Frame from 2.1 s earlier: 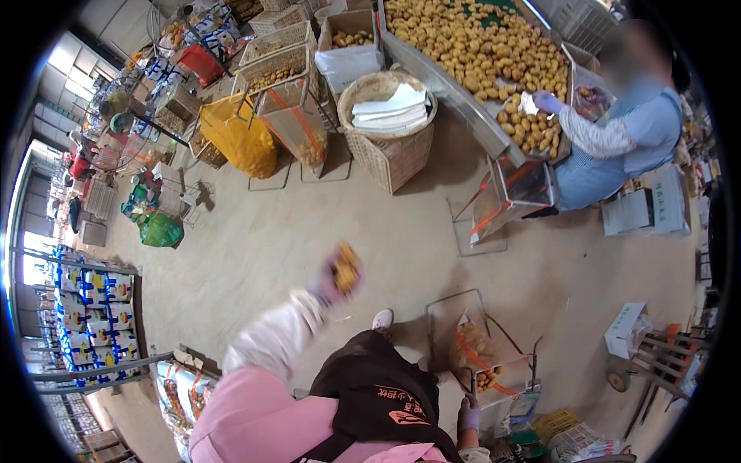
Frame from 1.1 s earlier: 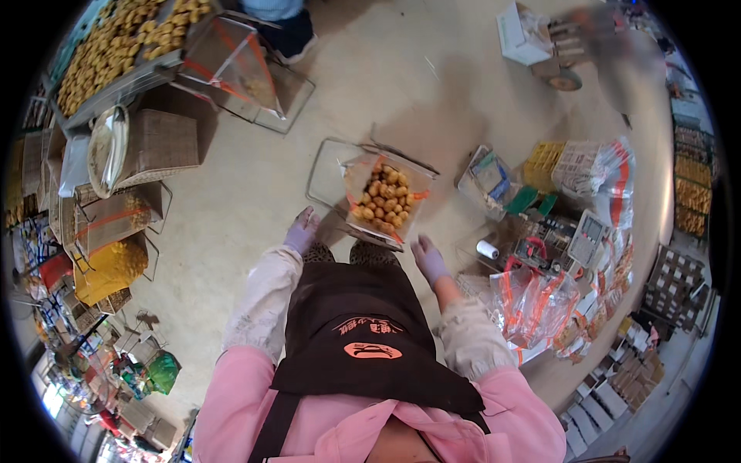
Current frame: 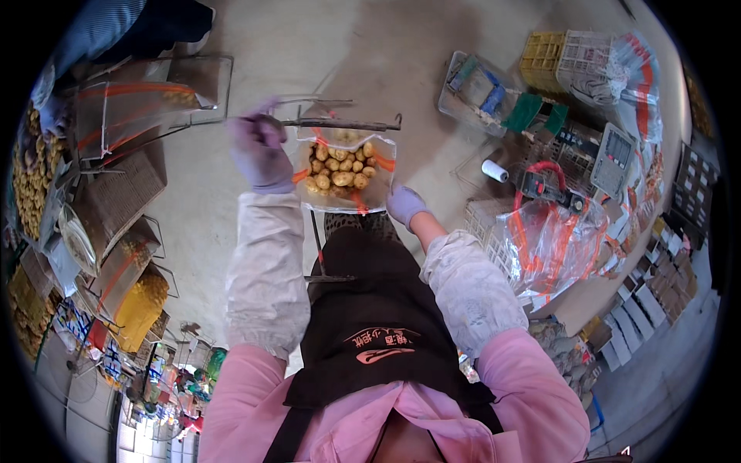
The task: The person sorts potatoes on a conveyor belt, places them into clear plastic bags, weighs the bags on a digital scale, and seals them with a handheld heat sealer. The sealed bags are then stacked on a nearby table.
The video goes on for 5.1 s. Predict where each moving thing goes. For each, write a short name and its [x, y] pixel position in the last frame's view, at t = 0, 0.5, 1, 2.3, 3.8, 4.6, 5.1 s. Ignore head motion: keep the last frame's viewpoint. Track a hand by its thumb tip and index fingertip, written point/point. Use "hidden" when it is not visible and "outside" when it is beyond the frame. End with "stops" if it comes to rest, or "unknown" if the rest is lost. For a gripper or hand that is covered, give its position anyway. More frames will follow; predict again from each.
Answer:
clear orange-striped bag of potatoes: [343, 168] [333, 175] [418, 156] [533, 104] [526, 107] stops
empty clear orange-striped bag: [556, 243] [556, 243] [556, 243] [556, 243] [574, 264] [478, 226] [409, 233]
left hand: [240, 114]/[274, 99] [269, 192]/[242, 188] [336, 179]/[337, 175] [429, 197]/[421, 181] [432, 163]/[424, 154] [340, 217]/[365, 162] [361, 281]/[362, 265]
right hand: [389, 189]/[390, 185] [382, 214]/[381, 199] [448, 176]/[439, 171] [524, 155]/[520, 154] [573, 312]/[572, 312] [566, 284]/[560, 272] [479, 246]/[509, 220]

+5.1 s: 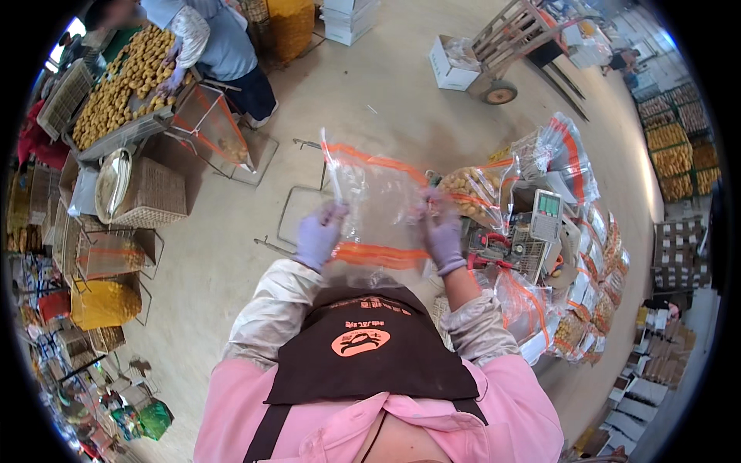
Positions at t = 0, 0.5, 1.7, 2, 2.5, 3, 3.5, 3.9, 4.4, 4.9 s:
metal wire bag stand: [295, 203] [295, 203] [295, 203] [295, 203] [295, 203] [295, 203] [295, 203] [310, 229] [314, 222] [302, 217]
empty clear orange-striped bag: [376, 208] [341, 206] [321, 204] [321, 191] [326, 183] [331, 195] [311, 223] [311, 231] [312, 220] [299, 210]
left hand: [346, 209]/[347, 211] [367, 234]/[361, 236] [289, 206]/[291, 203] [281, 165]/[282, 163] [295, 162]/[293, 168] [293, 177]/[286, 180] [271, 238]/[266, 249] [275, 238]/[278, 249] [281, 238]/[284, 246] [234, 274]/[239, 279]
right hand: [419, 214]/[434, 195] [377, 220]/[372, 223] [376, 232]/[376, 226] [371, 196]/[370, 199] [368, 194]/[370, 202] [367, 228]/[375, 224] [332, 249]/[333, 264] [334, 260]/[330, 265] [334, 245]/[335, 255] [315, 179]/[326, 179]

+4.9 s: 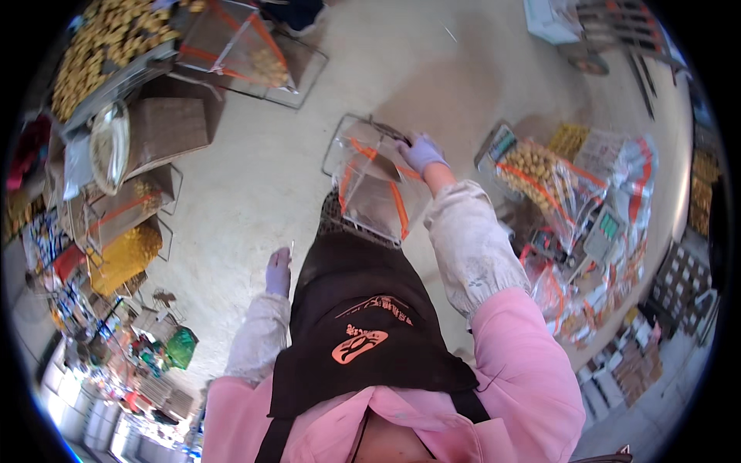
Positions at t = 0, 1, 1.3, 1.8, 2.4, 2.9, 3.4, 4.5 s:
metal wire bag stand: [368, 179] [396, 16] [410, 28] [389, 22] stops
empty clear orange-striped bag: [376, 191] [399, 15] [410, 29] [393, 19] stops
handful of potatoes: hidden hidden hidden hidden [145, 46] [156, 44] [146, 50] [94, 109]
left hand: [284, 249]/[288, 250] [235, 230]/[237, 232] [244, 230]/[243, 225] [181, 113]/[180, 110] [158, 44]/[151, 33] [167, 46]/[166, 33] [156, 51]/[157, 38] [84, 113]/[93, 89]
right hand: [397, 145]/[406, 141] [463, 21]/[457, 29] [448, 59]/[453, 59] [437, 83]/[444, 80] [369, 190]/[379, 188] [341, 167]/[355, 164] [307, 134]/[322, 130] [158, 41]/[157, 36]

